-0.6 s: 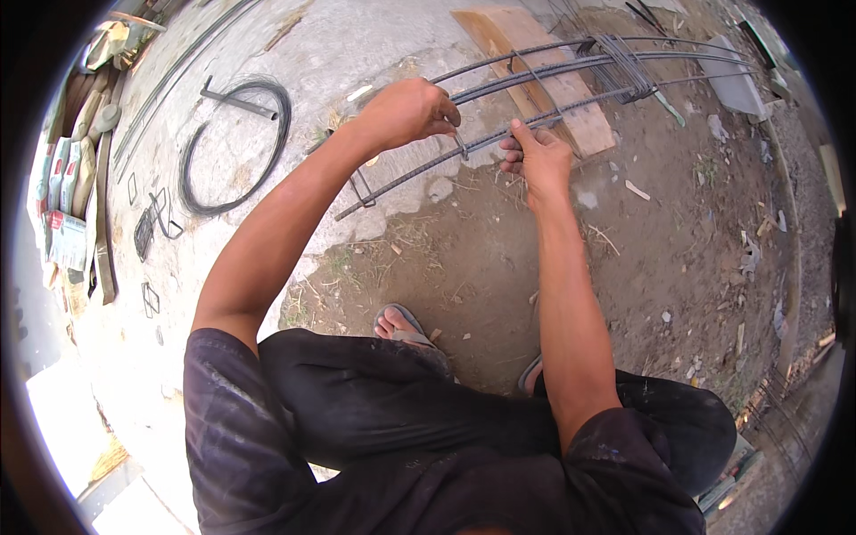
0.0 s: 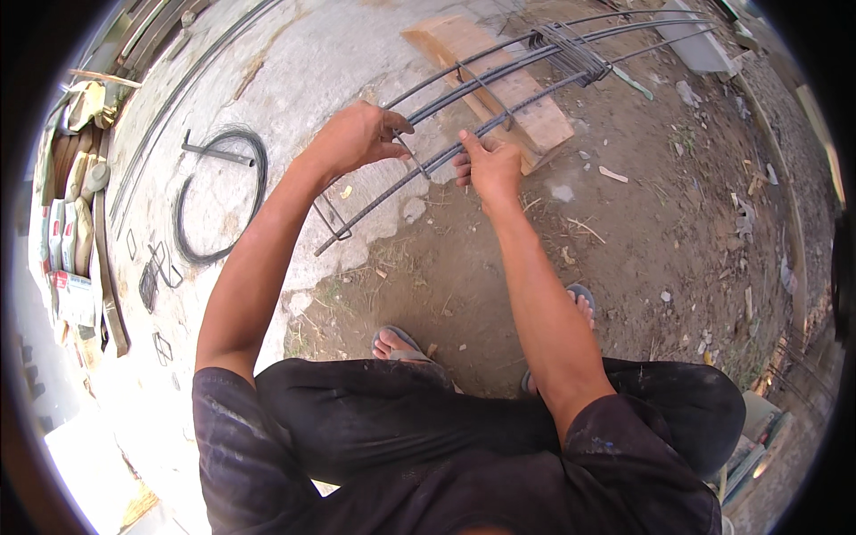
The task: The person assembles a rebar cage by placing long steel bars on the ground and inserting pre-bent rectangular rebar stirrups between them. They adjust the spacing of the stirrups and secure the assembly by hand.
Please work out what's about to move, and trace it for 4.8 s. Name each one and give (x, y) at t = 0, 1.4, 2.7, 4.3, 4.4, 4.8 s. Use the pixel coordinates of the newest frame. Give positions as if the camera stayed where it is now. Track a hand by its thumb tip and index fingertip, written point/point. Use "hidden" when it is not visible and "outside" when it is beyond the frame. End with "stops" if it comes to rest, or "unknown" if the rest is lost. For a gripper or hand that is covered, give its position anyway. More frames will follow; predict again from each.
long rebar cage: (502, 88) (511, 73) (579, 49) (563, 59) stops
short steel measuring rod: (452, 151) outside (684, 47) (535, 109) stops
rectangular rebar stirrup: hidden hidden (588, 61) (562, 75) stops
left hand: (405, 149)/(406, 133) (507, 45)/(504, 40) (567, 45)/(573, 43) (552, 56)/(550, 58) stops
right hand: (463, 131)/(461, 151) outside/(640, 5) (668, 41)/(663, 52) (550, 98)/(555, 109) (552, 98)/(557, 109) (546, 98)/(548, 109)

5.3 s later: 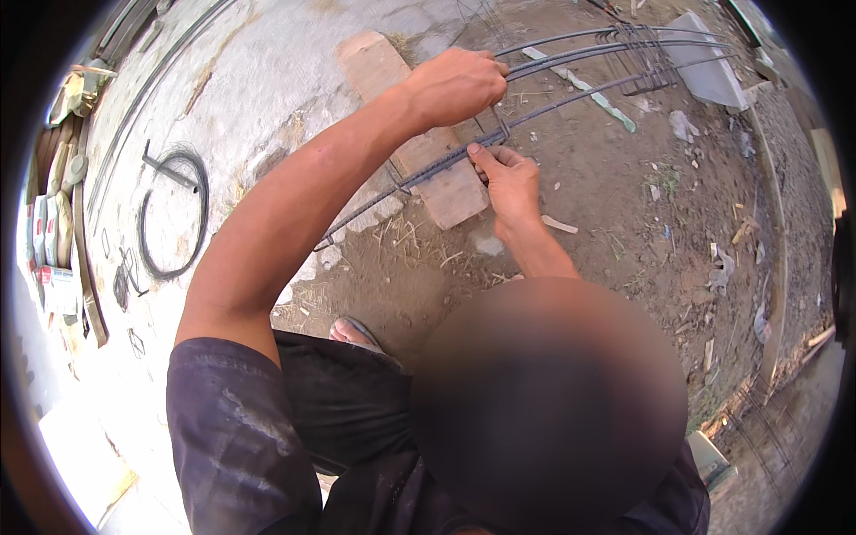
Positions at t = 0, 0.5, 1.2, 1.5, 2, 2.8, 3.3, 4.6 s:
long rebar cage: (508, 94) (509, 96) (511, 100) (484, 92) (509, 90) (601, 62) (581, 69) (593, 85)
short steel measuring rod: (455, 158) (457, 160) (475, 180) (582, 168) (591, 154) (677, 67) (679, 83) (545, 122)
rectangular rebar stirrup: (492, 120) (494, 121) (498, 120) (480, 103) (479, 119) (488, 132) stops
left hand: (479, 92)/(485, 98) (487, 93)/(483, 94) (480, 93)/(499, 89) (484, 59)/(497, 42) (460, 111)/(465, 104) (579, 38)/(562, 50) (581, 38)/(562, 47) (606, 81)/(610, 81)
right hand: (473, 147)/(471, 157) (476, 146)/(477, 158) (489, 156)/(490, 163) (615, 147)/(612, 153) (616, 132)/(607, 133) (696, 65)/(688, 64) (699, 74)/(693, 73) (560, 116)/(551, 123)

